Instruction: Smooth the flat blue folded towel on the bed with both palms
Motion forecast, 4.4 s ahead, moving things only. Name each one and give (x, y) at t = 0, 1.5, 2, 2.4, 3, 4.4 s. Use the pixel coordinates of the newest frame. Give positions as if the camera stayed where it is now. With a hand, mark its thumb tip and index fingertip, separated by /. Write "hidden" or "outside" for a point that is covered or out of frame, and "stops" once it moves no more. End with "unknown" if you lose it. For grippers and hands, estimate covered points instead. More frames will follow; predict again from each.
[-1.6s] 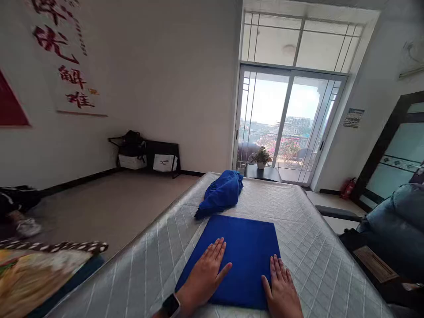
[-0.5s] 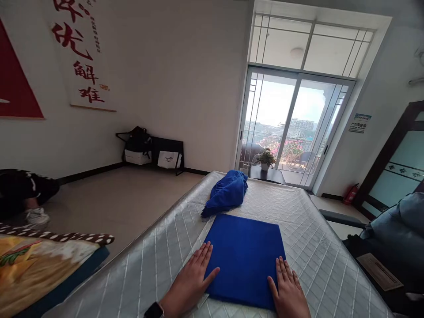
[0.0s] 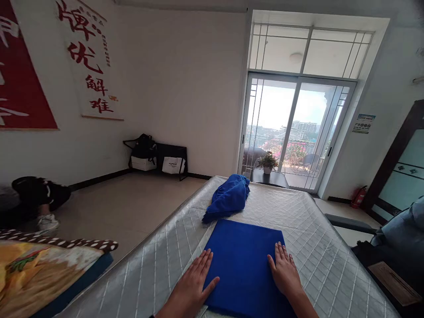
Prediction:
left hand: (215, 280)/(214, 253) (229, 240)/(223, 227) stops
right hand: (270, 256)/(276, 244) (271, 258)/(276, 245) (272, 258)/(277, 246) (272, 239)/(275, 230) stops

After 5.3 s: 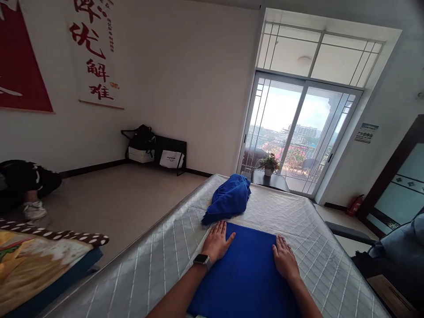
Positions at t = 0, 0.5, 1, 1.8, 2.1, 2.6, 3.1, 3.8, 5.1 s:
left hand: (234, 234)/(225, 223) (233, 235)/(225, 223) (228, 233)/(226, 223) (257, 241)/(253, 230) (285, 252)/(287, 246) (238, 236)/(233, 226) (235, 235)/(228, 225) unknown
right hand: (274, 247)/(277, 237) (275, 247)/(277, 237) (274, 254)/(277, 243) (274, 254)/(277, 242) (276, 259)/(275, 244) (274, 254)/(277, 242) (274, 253)/(278, 242) (273, 254)/(277, 242) (273, 245)/(276, 235)

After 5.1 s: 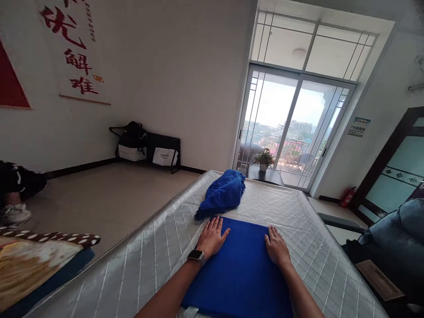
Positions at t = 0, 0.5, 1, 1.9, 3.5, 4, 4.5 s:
left hand: (229, 230)/(222, 219) (272, 240)/(269, 230) (246, 229)/(240, 220) (229, 225)/(222, 216) stops

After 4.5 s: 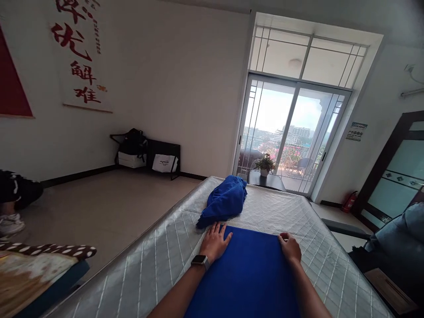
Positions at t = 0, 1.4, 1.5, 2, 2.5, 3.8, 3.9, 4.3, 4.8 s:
left hand: (231, 233)/(226, 224) (277, 245)/(272, 233) (285, 247)/(281, 235) (242, 239)/(236, 228) (229, 234)/(221, 225) (229, 236)/(220, 225) (233, 233)/(221, 225) (287, 260)/(279, 245) (240, 248)/(232, 235)
right hand: (281, 236)/(280, 236) (271, 245)/(269, 233) (272, 247)/(268, 234) (270, 241)/(270, 231) (270, 241)/(270, 231) (271, 250)/(275, 238) (271, 250)/(275, 238) (275, 256)/(274, 241) (272, 250)/(275, 239)

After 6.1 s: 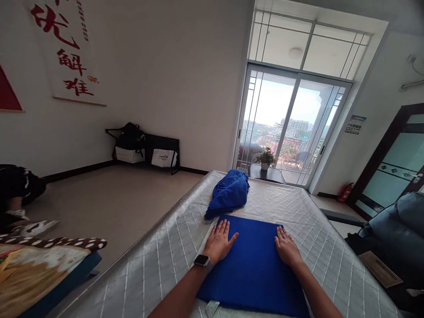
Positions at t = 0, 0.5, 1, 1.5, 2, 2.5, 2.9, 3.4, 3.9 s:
left hand: (237, 234)/(228, 223) (234, 234)/(226, 222) (265, 247)/(258, 230) (269, 248)/(262, 234) (226, 249)/(219, 232) (228, 248)/(220, 232) (242, 258)/(238, 236) (277, 282)/(274, 255) (222, 272)/(218, 248)

